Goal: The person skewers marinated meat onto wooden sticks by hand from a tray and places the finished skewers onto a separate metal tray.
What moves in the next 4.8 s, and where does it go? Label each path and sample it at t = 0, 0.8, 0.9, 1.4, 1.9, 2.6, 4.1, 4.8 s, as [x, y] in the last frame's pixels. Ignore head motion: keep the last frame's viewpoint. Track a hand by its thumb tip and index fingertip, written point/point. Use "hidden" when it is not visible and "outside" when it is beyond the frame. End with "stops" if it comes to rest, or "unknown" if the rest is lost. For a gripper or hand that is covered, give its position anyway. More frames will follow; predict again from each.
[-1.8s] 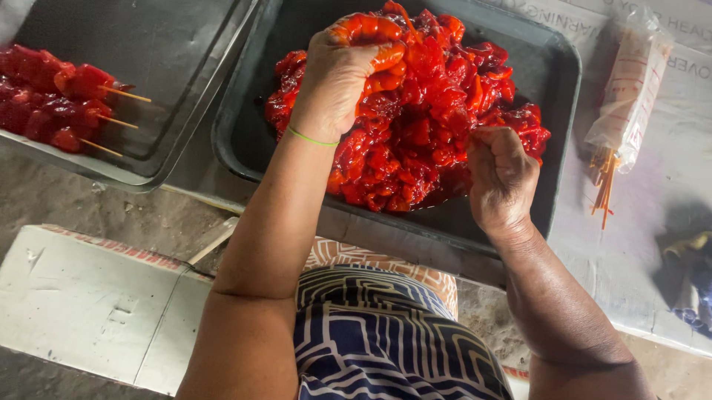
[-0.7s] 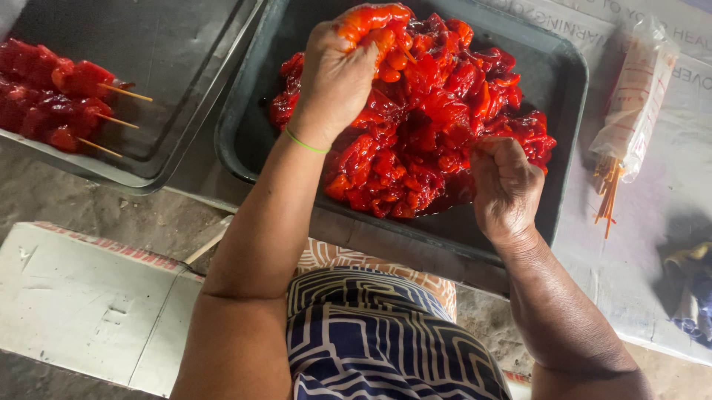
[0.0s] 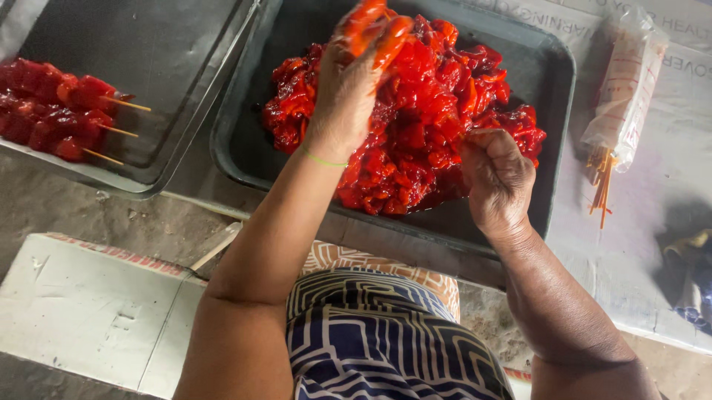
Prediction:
wooden skewer loaded with red meat: [434, 94] [516, 69] [546, 70] [545, 52] [526, 37] [563, 70] [567, 57] [563, 57]
red marinated meat piece: hidden hidden hidden hidden hidden hidden [392, 34] [349, 24]
left hand: [389, 33]/[389, 0] [430, 97]/[428, 87] [419, 119]/[418, 115] [404, 116]/[415, 102] [349, 78]/[350, 80] unknown
right hand: [470, 149]/[467, 145] [540, 121]/[532, 120] [568, 113]/[557, 114] [565, 114]/[559, 109] [555, 110]/[550, 111] [576, 106]/[577, 107] [580, 110]/[576, 112] [578, 114]/[577, 112]

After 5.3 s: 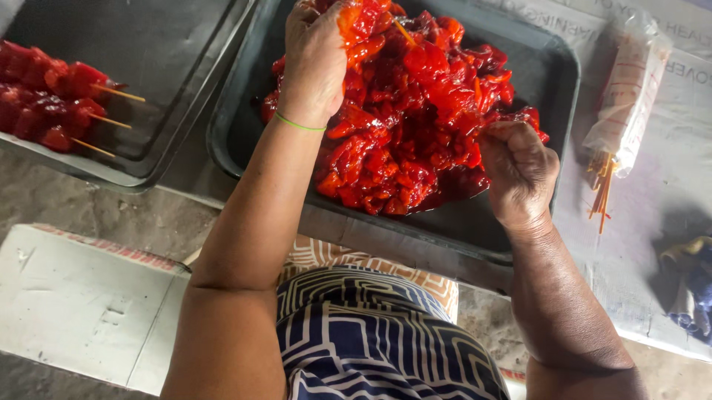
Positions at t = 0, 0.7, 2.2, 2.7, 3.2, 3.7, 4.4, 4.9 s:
wooden skewer loaded with red meat: [443, 83] [427, 93] [434, 88] [440, 81] [434, 61] [441, 79] [433, 91] [430, 97]
red marinated meat piece: [363, 19] [368, 46] [399, 45] [407, 36] [413, 18] [418, 42] [392, 38] [400, 44]
left hand: outside [351, 11]/[357, 36] [378, 32]/[384, 50] [399, 42]/[405, 28] [454, 72]/[468, 64] [454, 90]/[472, 84] [407, 51]/[423, 35] [383, 34]/[399, 30]
right hand: [490, 143]/[488, 138] [476, 141]/[476, 143] [474, 144]/[471, 140] [477, 141]/[477, 137] [475, 139]/[466, 134] [470, 139]/[463, 138] [470, 144]/[465, 148] [469, 148]/[466, 153]

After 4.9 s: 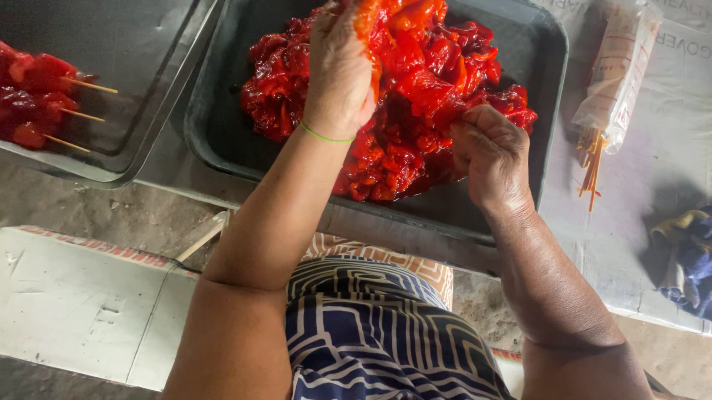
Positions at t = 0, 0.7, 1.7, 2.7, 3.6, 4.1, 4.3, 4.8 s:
wooden skewer loaded with red meat: [421, 73] [421, 72] [418, 70] [415, 60] [424, 52] [447, 48] [455, 28] outside
red marinated meat piece: [387, 13] [398, 19] [391, 22] [382, 21] [397, 14] outside outside outside
left hand: [367, 2]/outside [370, 4]/[386, 1] [356, 6]/[376, 6] [407, 45]/[418, 30] [425, 72]/[431, 50] [376, 77]/[371, 36] [362, 100]/[353, 48] [412, 118]/[403, 120]
right hand: [463, 127]/[460, 134] [462, 129]/[458, 137] [460, 128]/[455, 129] [461, 117]/[461, 120] [466, 117]/[463, 112] [486, 122]/[479, 112] [488, 113]/[482, 109] [312, 52]/[305, 55]

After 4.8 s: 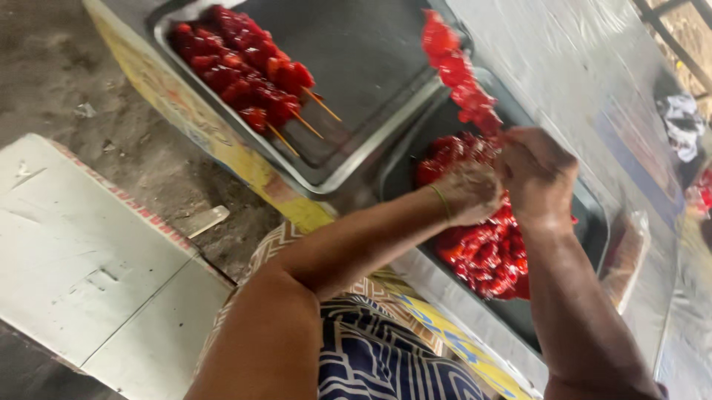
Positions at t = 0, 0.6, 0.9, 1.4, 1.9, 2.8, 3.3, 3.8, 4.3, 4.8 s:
wooden skewer loaded with red meat: [458, 76] [310, 67] [302, 74] [252, 0] stops
thin wooden skewer stick: hidden hidden hidden hidden hidden hidden [599, 274] [606, 293] hidden hidden
red marinated meat piece: [438, 36] [271, 31] [259, 39] hidden hidden hidden hidden hidden hidden hidden
blue and yellow patterned cloth: [696, 378] [696, 378] [696, 378] [696, 378] [648, 342] outside stops
left hand: [497, 208]/[482, 205] [502, 204]/[501, 194] [505, 203]/[509, 189] [483, 172]/[484, 132] [476, 162]/[484, 125] [503, 153]/[517, 139] [557, 219]/[562, 218] [535, 207]/[538, 202] [531, 175]/[532, 173] [535, 188]/[532, 184]
right hand: [506, 147]/[503, 148] [355, 104]/[355, 106] [356, 107]/[352, 107] [509, 180]/[525, 155] [637, 328]/[640, 339] [610, 299]/[613, 302] [598, 289]/[595, 284] [618, 332]/[611, 327] [663, 273]/[662, 265] [652, 227]/[647, 230]

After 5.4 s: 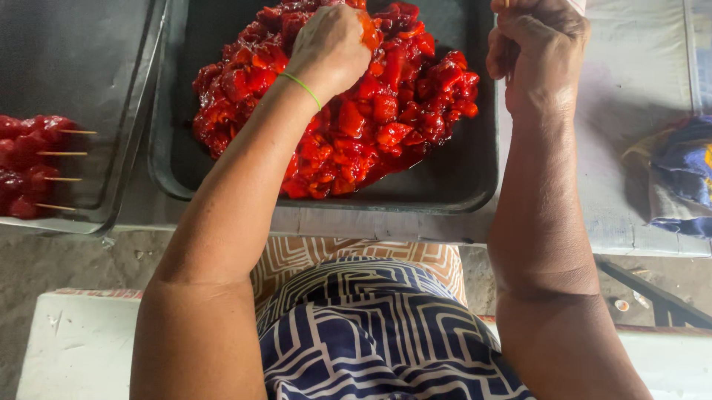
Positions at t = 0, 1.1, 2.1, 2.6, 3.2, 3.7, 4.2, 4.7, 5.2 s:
thin wooden skewer stick: hidden outside outside outside outside [370, 20] [331, 63] stops
red marinated meat slice: hidden [317, 42] [264, 85] [256, 59] outside outside [267, 15] stops
left hand: [352, 44]/[350, 41] [305, 7]/outside [242, 89]/[237, 78] [248, 60]/[261, 51] outside outside [252, 6]/outside [264, 12]/[275, 3] [253, 12]/[265, 1]
right hand: [508, 15]/[502, 12] [492, 18]/[489, 18] [470, 26]/[470, 25] [460, 36]/[458, 37] [452, 59]/[444, 54] [419, 85]/[408, 82] [389, 113]/[380, 108] [384, 114]/[373, 111] [377, 116]/[368, 114]

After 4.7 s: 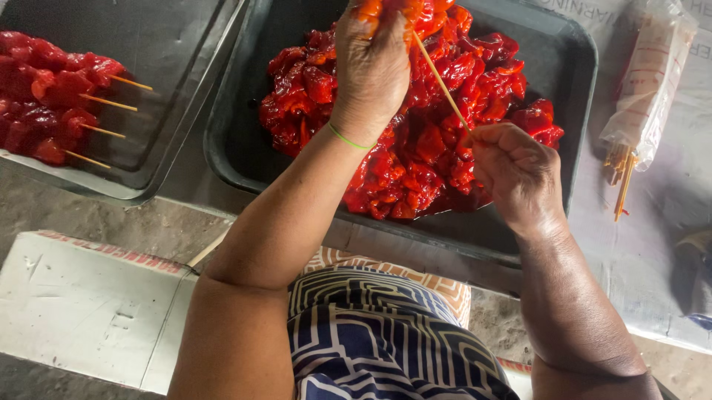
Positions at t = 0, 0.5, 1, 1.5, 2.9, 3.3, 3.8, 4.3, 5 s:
thin wooden skewer stick: [441, 82] [440, 80] [449, 86] [455, 85] [444, 91] [449, 89] [451, 91] [430, 101] [435, 104]
red marinated meat slice: [405, 11] [414, 11] [443, 23] [429, 27] [431, 38] [445, 35] [439, 46] [409, 46] [423, 45]
left hand: [402, 4]/outside [398, 2]/outside [423, 12]/[443, 1] outside outside/[439, 4] [428, 16]/[461, 28] [422, 9]/[453, 10] outside/[396, 6] [391, 18]/[406, 19]
right hand: [481, 146]/[470, 139] [474, 147]/[465, 142] [474, 146]/[464, 142] [483, 146]/[476, 141] [474, 149]/[463, 147] [472, 146]/[466, 143] [475, 144]/[468, 142] [465, 153]/[454, 153] [464, 155]/[452, 155]

